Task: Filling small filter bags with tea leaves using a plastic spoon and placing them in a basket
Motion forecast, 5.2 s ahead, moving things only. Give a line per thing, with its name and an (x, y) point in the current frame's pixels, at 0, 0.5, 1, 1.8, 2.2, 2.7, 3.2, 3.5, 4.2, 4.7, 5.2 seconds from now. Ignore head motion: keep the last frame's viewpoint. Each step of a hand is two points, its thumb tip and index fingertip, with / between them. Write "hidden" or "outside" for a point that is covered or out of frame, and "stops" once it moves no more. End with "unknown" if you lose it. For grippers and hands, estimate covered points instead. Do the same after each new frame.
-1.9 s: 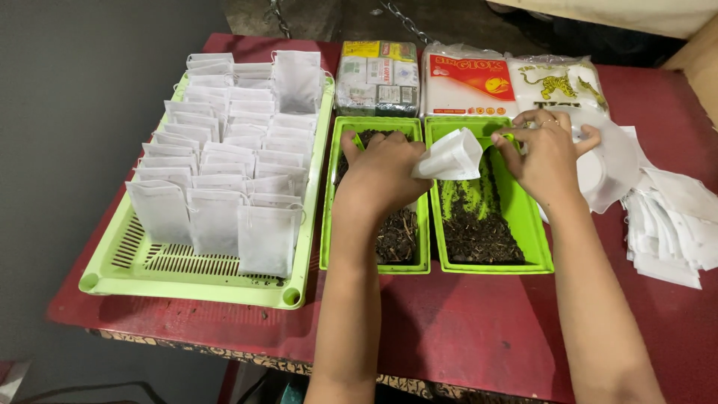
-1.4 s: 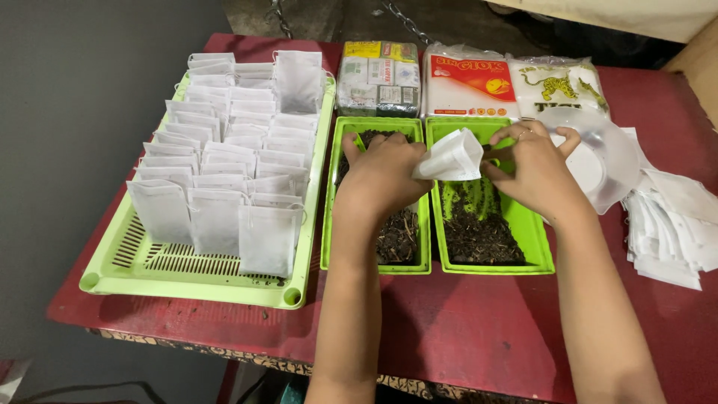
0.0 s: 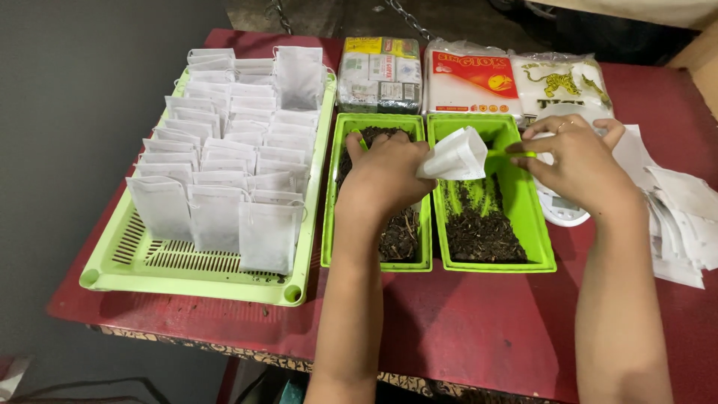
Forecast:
white filter bag: (455, 156) (458, 156) (459, 156) (458, 157) (454, 162) (465, 171) (469, 166) (467, 165) (449, 153) (450, 155) (458, 156)
green plastic spoon: (505, 160) (508, 180) (488, 204) (499, 189) (540, 157) (567, 138) (556, 135) (551, 136) (515, 199) (521, 218) (525, 232)
left hand: (425, 177)/(426, 172) (427, 177)/(424, 178) (426, 179)/(427, 176) (429, 182)/(425, 178) (420, 189)/(415, 183) (445, 200)/(436, 191) (471, 199)/(453, 180) (470, 194)/(442, 188) (446, 180)/(423, 171) (449, 185)/(427, 173) (452, 185)/(441, 170)
right hand: (523, 157)/(509, 158) (535, 165)/(523, 165) (491, 182)/(492, 188) (515, 169)/(513, 174) (570, 128)/(570, 125) (623, 105)/(614, 111) (592, 122)/(582, 121) (597, 134)/(585, 124) (525, 178)/(528, 182) (548, 194)/(558, 201) (534, 177)/(536, 167)

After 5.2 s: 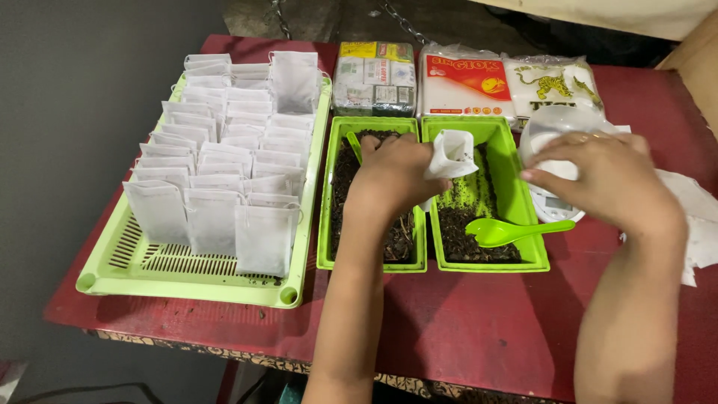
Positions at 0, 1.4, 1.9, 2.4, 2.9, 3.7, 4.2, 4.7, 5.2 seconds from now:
white filter bag: (450, 157) (489, 140) (507, 112) (507, 113) (515, 112) (517, 129) (507, 141) (501, 157) (473, 172)
left hand: (444, 186)/(434, 171) (471, 186)/(463, 164) (459, 168)/(453, 153) (480, 175)/(455, 160) (489, 160)/(451, 162) (469, 175)/(462, 174) (479, 173)/(455, 172) (501, 161)/(481, 135) (470, 152)/(468, 142)
right hand: (526, 177)/(528, 168) (519, 135)/(512, 124) (508, 151)/(507, 131) (499, 163)/(494, 142) (496, 164)/(499, 144) (495, 160)/(497, 130) (506, 148)/(500, 119) (489, 149)/(498, 145) (500, 153)/(479, 137)

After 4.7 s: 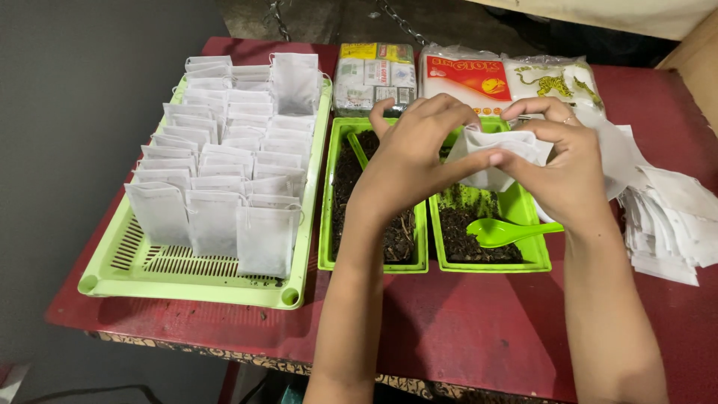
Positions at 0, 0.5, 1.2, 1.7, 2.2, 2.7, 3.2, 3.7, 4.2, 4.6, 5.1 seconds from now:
white filter bag: (501, 157) (474, 171) (472, 157) (472, 160) (467, 174) (487, 161) (468, 151) stops
green plastic spoon: (514, 232) (514, 232) (514, 232) (514, 232) (514, 232) (514, 232) (514, 232) (515, 233) (514, 235) (515, 235) (506, 208)
left hand: (501, 160)/(481, 135) (470, 152)/(468, 141) (479, 162)/(474, 139) (463, 143)/(453, 139) (471, 157)/(465, 154) (470, 195)/(473, 174) (437, 185)/(420, 178) stops
right hand: (489, 149)/(498, 145) (500, 153)/(480, 137) (493, 145)/(500, 135) (509, 141)/(513, 138) (493, 159)/(493, 146) (519, 149)/(523, 132) (562, 214)/(569, 215) (541, 234)/(567, 239) (550, 225)/(557, 231) (532, 243)/(566, 235) (531, 192)/(538, 188)

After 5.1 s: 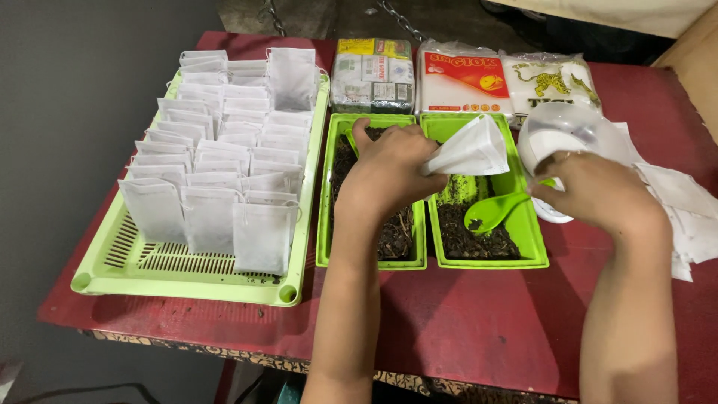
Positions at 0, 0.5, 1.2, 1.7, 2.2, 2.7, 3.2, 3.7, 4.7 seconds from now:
white filter bag: (471, 150) (471, 150) (469, 152) (448, 158) (457, 164) (476, 164) (450, 146) (451, 146) (492, 150)
green plastic spoon: (505, 204) (501, 200) (495, 192) (551, 149) (568, 139) (552, 133) (554, 147) (500, 219) (501, 222)
left hand: (441, 182)/(425, 176) (438, 181)/(422, 175) (438, 180)/(423, 176) (403, 180)/(403, 184) (421, 189)/(416, 189) (463, 198)/(441, 186) (433, 177)/(419, 175) (432, 176)/(423, 179) (466, 159)/(462, 149)
right hand: (530, 188)/(536, 185) (507, 162)/(508, 155) (526, 169)/(525, 175) (622, 112)/(612, 134) (650, 107)/(658, 134) (625, 132)/(615, 131) (617, 116)/(613, 148) (534, 202)/(539, 209) (524, 141)/(528, 134)

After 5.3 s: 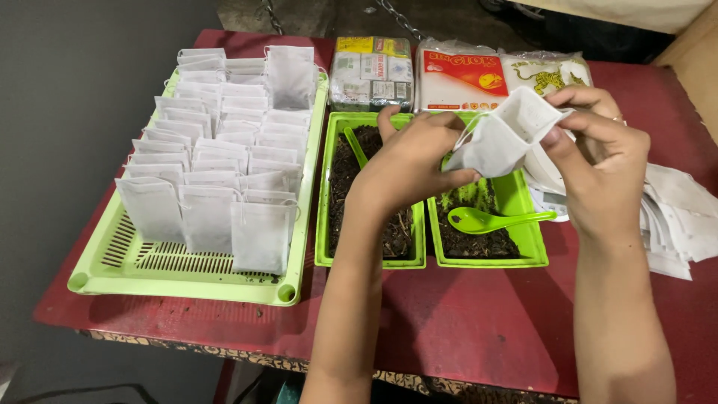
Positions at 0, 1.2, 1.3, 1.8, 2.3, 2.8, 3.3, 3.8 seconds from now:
white filter bag: (505, 135) (521, 112) (527, 112) (517, 103) (510, 117) (515, 124) (511, 114) (509, 119)
left hand: (474, 181)/(451, 170) (484, 169)/(459, 163) (485, 168)/(461, 161) (480, 164)/(461, 169) (493, 173)/(481, 143) (486, 179)/(459, 164) (479, 173)/(453, 163) (468, 178)/(450, 168)
right hand: (543, 126)/(544, 123) (494, 166)/(501, 156) (497, 163)/(500, 155) (507, 159)/(512, 143) (500, 161)/(504, 148) (500, 164)/(492, 149) (486, 174)/(483, 160) (486, 171)/(487, 148)

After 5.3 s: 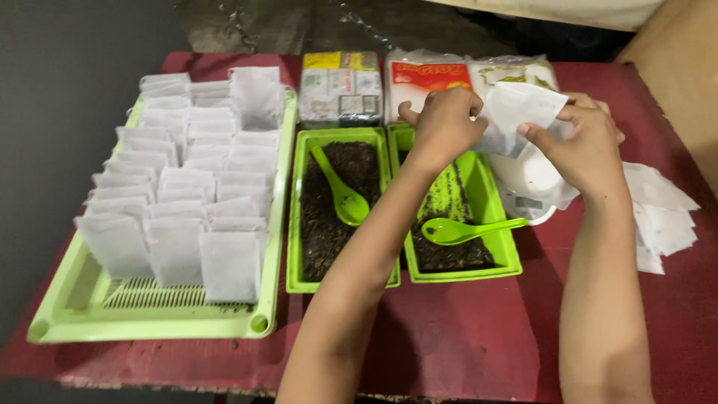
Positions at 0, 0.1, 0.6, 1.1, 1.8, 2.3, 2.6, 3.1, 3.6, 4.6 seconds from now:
white filter bag: (519, 117) (536, 114) (564, 121) (550, 119) (557, 119) (562, 119) (556, 110) (415, 64) (259, 85) (248, 113)
left hand: (481, 124)/(476, 130) (498, 120)/(499, 121) (534, 115)/(533, 118) (529, 88)/(515, 79) (551, 97)/(528, 96) (535, 110)/(531, 108) (521, 101)/(519, 102) (383, 61)/(380, 58) (231, 81)/(229, 82) (211, 103)/(211, 98)
right hand: (522, 130)/(531, 122) (540, 126)/(551, 115) (586, 126)/(589, 124) (605, 124)/(599, 121) (583, 124)/(581, 122) (583, 128)/(590, 124) (581, 114)/(591, 112) (443, 67)/(449, 62) (286, 83)/(289, 81) (285, 104)/(283, 99)

